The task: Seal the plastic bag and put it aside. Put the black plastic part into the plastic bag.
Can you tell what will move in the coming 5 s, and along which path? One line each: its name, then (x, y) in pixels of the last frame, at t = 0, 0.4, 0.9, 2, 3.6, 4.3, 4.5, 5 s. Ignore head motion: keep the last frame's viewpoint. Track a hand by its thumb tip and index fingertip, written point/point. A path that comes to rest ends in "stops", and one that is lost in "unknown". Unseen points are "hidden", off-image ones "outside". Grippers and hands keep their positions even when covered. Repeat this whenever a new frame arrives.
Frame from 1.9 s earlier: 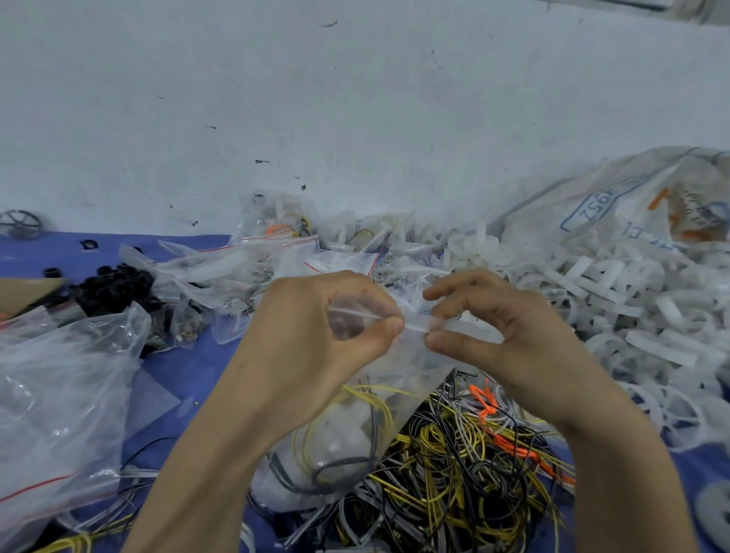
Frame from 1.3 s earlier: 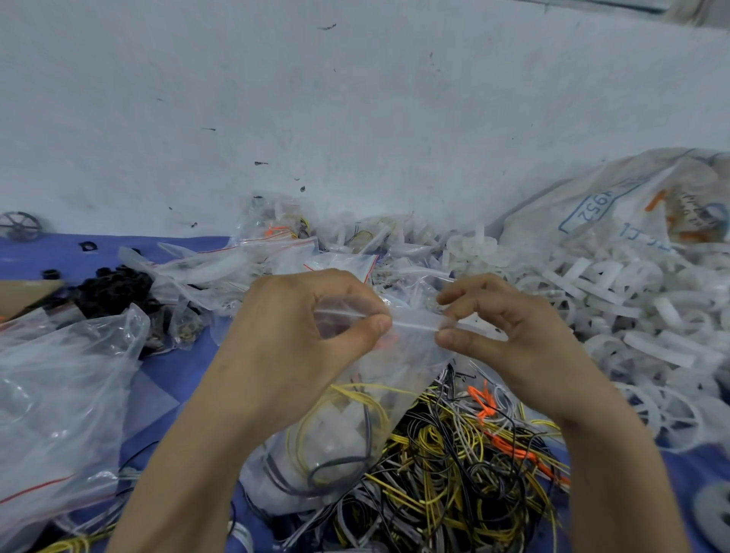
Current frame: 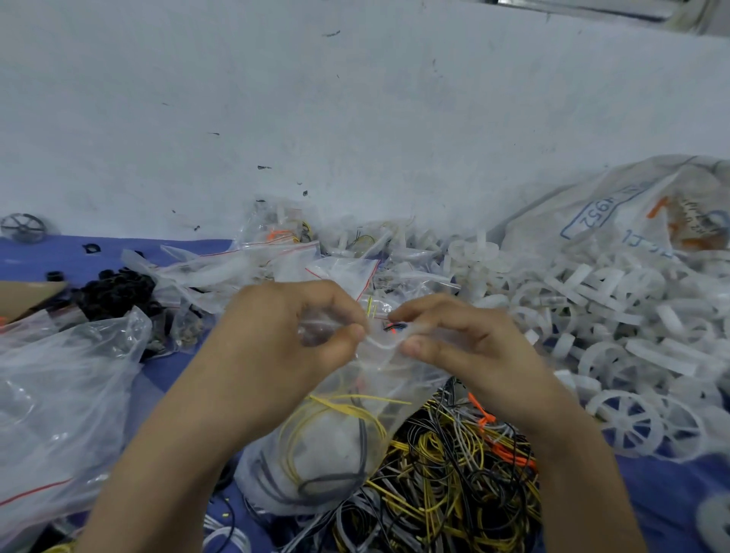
clear zip bag filled with cables and white parts: (333, 424) (331, 436) (396, 409) (344, 229) stops
small packet of metal hardware: hidden hidden hidden hidden hidden (437, 330) (434, 286) (497, 323)
left hand: (374, 333)/(377, 332) (411, 362)/(402, 355) (231, 284)/(226, 318) unknown
right hand: (405, 344)/(399, 345) (399, 370)/(392, 350) (312, 376)/(303, 379) unknown

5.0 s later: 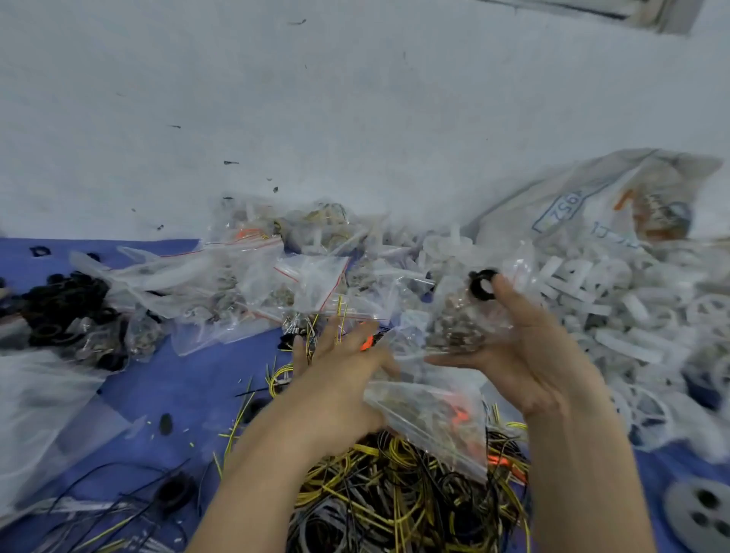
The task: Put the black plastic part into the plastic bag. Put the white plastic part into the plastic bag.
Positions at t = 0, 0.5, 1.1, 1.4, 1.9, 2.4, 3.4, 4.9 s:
clear zip bag with red seal: (431, 410) (432, 362) (408, 354) (390, 299) (493, 353) (462, 338) (478, 337) (463, 345)
small packet of metal hardware: (465, 319) (513, 353) (436, 413) (434, 406) (451, 378) hidden hidden hidden
black plastic ring: (484, 284) (498, 301) (414, 365) hidden hidden hidden hidden hidden
bunch of white plastic wheels: hidden hidden (618, 412) (618, 412) (618, 412) (595, 406) (612, 261) (467, 367)
left hand: (380, 409)/(405, 366) (401, 362)/(409, 373) (401, 316)/(399, 334) (473, 346)/(465, 364) (458, 312)/(451, 330) (400, 292)/(409, 310) (432, 298)/(438, 302) (414, 268)/(445, 260)
right hand: (481, 276)/(456, 278) (493, 295)/(476, 289) (406, 355)/(393, 318) (411, 371)/(403, 386) (436, 331)/(416, 348) (612, 414)/(590, 351) (671, 290)/(635, 282) (499, 356)/(489, 336)

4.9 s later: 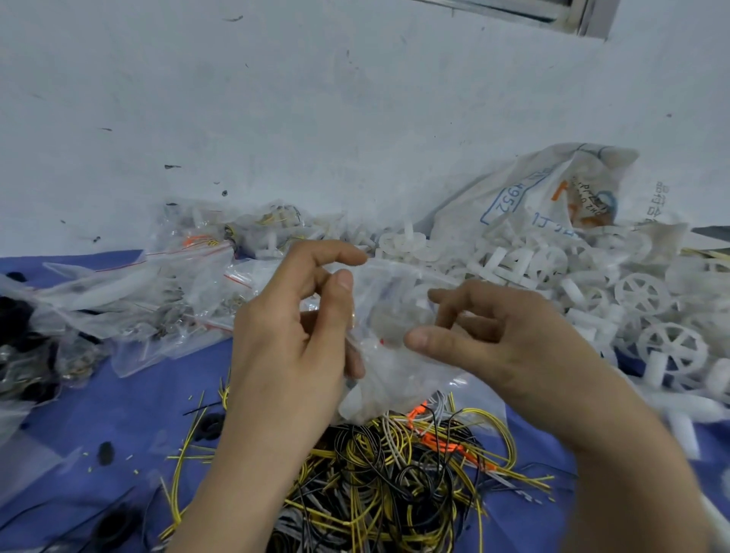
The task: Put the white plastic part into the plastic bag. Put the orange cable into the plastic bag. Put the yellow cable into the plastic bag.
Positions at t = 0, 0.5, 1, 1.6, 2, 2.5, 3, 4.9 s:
clear zip bag with red seal: (394, 342) (313, 342) (255, 342) (262, 340) (261, 340) (253, 343) (250, 338) (249, 371)
bunch of white plastic wheels: (394, 365) (304, 388) (237, 406) (227, 421) (223, 420) (218, 427) (216, 426) hidden
coiled orange cable: (417, 412) (417, 412) (407, 392) (435, 389) (486, 329) (434, 313) (342, 372) hidden
right hand: (421, 351)/(424, 331) (441, 382)/(441, 392) (416, 390)/(422, 388) (436, 379)/(448, 384) (493, 319)/(487, 311) (429, 292)/(412, 295) (344, 361)/(357, 390) unknown

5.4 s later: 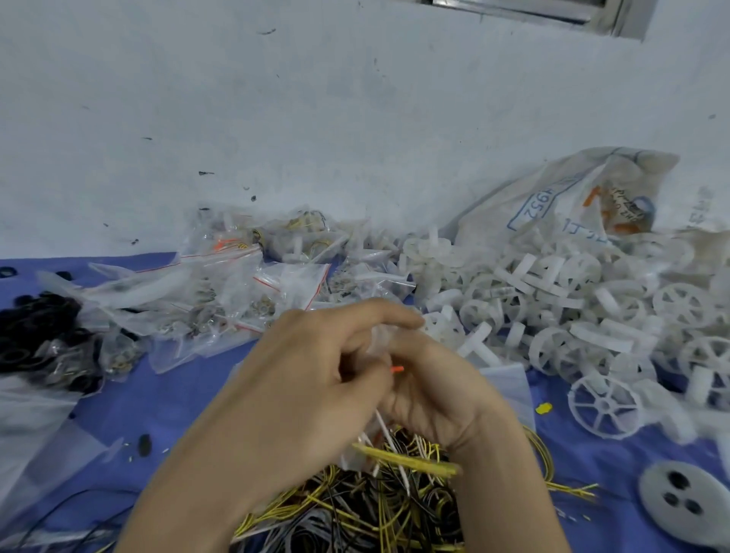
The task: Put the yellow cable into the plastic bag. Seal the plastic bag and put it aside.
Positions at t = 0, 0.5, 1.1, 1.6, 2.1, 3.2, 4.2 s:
clear zip bag with red seal: (365, 439) (328, 413) (330, 368) (328, 378) (376, 395) (389, 403) (394, 405)
bunch of white plastic wheels: hidden (266, 488) (262, 490) (265, 471) (365, 471) (384, 473) (387, 480)
coiled orange cable: hidden hidden (347, 342) (344, 351) (329, 392) (342, 395) (344, 395)
coiled yellow cable: hidden (364, 375) (352, 382) (339, 389) (349, 411) (358, 429) (362, 432)
left hand: (391, 351)/(451, 317) (363, 297)/(408, 285) (425, 403)/(383, 341) (361, 346)/(350, 346) (301, 258)/(311, 264) (341, 305)/(351, 250) (360, 305)/(370, 294)

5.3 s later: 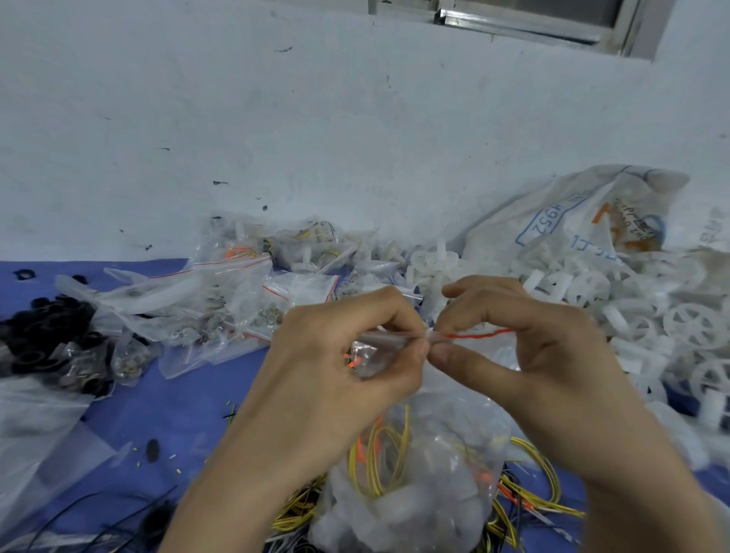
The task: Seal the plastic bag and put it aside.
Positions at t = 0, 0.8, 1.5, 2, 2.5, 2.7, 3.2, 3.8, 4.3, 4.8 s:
clear zip bag with red seal: (416, 445) (412, 438) (411, 437) (397, 415) (390, 407) (386, 407) (378, 405) (377, 417) (384, 423) (389, 440)
bunch of white plastic wheels: (399, 507) (404, 503) (394, 508) (395, 489) (391, 481) (381, 478) (377, 479) (372, 488) (375, 493) (367, 498)
coiled orange cable: (363, 450) (366, 420) (368, 428) (355, 395) (352, 392) (346, 390) (344, 399) (348, 402) (349, 400) (352, 417)
coiled yellow cable: (382, 454) (383, 449) (382, 450) (375, 437) (367, 434) (361, 431) (353, 431) (354, 436) (355, 440) (350, 442)
left hand: (431, 351)/(428, 352) (416, 331)/(397, 337) (410, 331)/(411, 338) (359, 291)/(365, 298) (323, 283)/(332, 297) (305, 279)/(316, 293) (290, 279)/(305, 296) (346, 311)/(353, 304) (358, 330)/(356, 306) (400, 347)/(370, 319)
right hand: (427, 357)/(421, 339) (421, 345)/(439, 341) (413, 346)/(424, 352) (459, 330)/(475, 332) (504, 329)/(498, 329) (517, 329)/(508, 307) (530, 326)/(526, 312) (518, 344)/(499, 330) (475, 367)/(466, 349) (386, 367)/(400, 357)

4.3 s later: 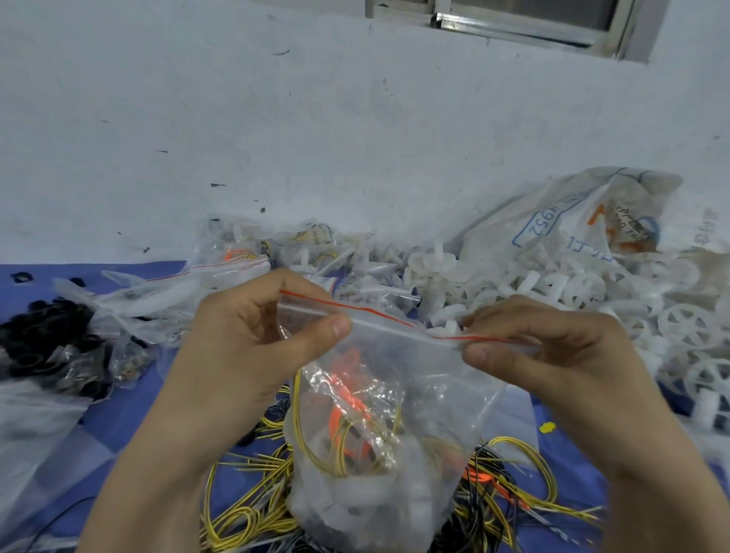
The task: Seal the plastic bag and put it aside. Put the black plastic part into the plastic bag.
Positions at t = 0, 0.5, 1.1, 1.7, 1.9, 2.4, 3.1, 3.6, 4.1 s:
clear zip bag with red seal: (382, 424) (387, 441) (378, 394) (309, 227) stops
coiled orange cable: (347, 401) (351, 419) (358, 456) (311, 227) stops
coiled yellow cable: (351, 440) (346, 443) (225, 447) hidden hidden hidden hidden hidden hidden
left hand: (353, 332)/(352, 308) (395, 348)/(366, 321) (122, 286)/(121, 275) (64, 300)/(55, 286) (179, 275)/(180, 262) (42, 481)/(34, 456) outside outside (53, 271)/(60, 262)
right hand: (469, 368)/(460, 351) (381, 369)/(396, 358) (344, 364)/(338, 389) (323, 293)/(315, 278) (264, 342)/(258, 322) (252, 439)/(241, 399) (248, 430)/(240, 405) (232, 437)/(225, 409) (216, 390)/(220, 355)

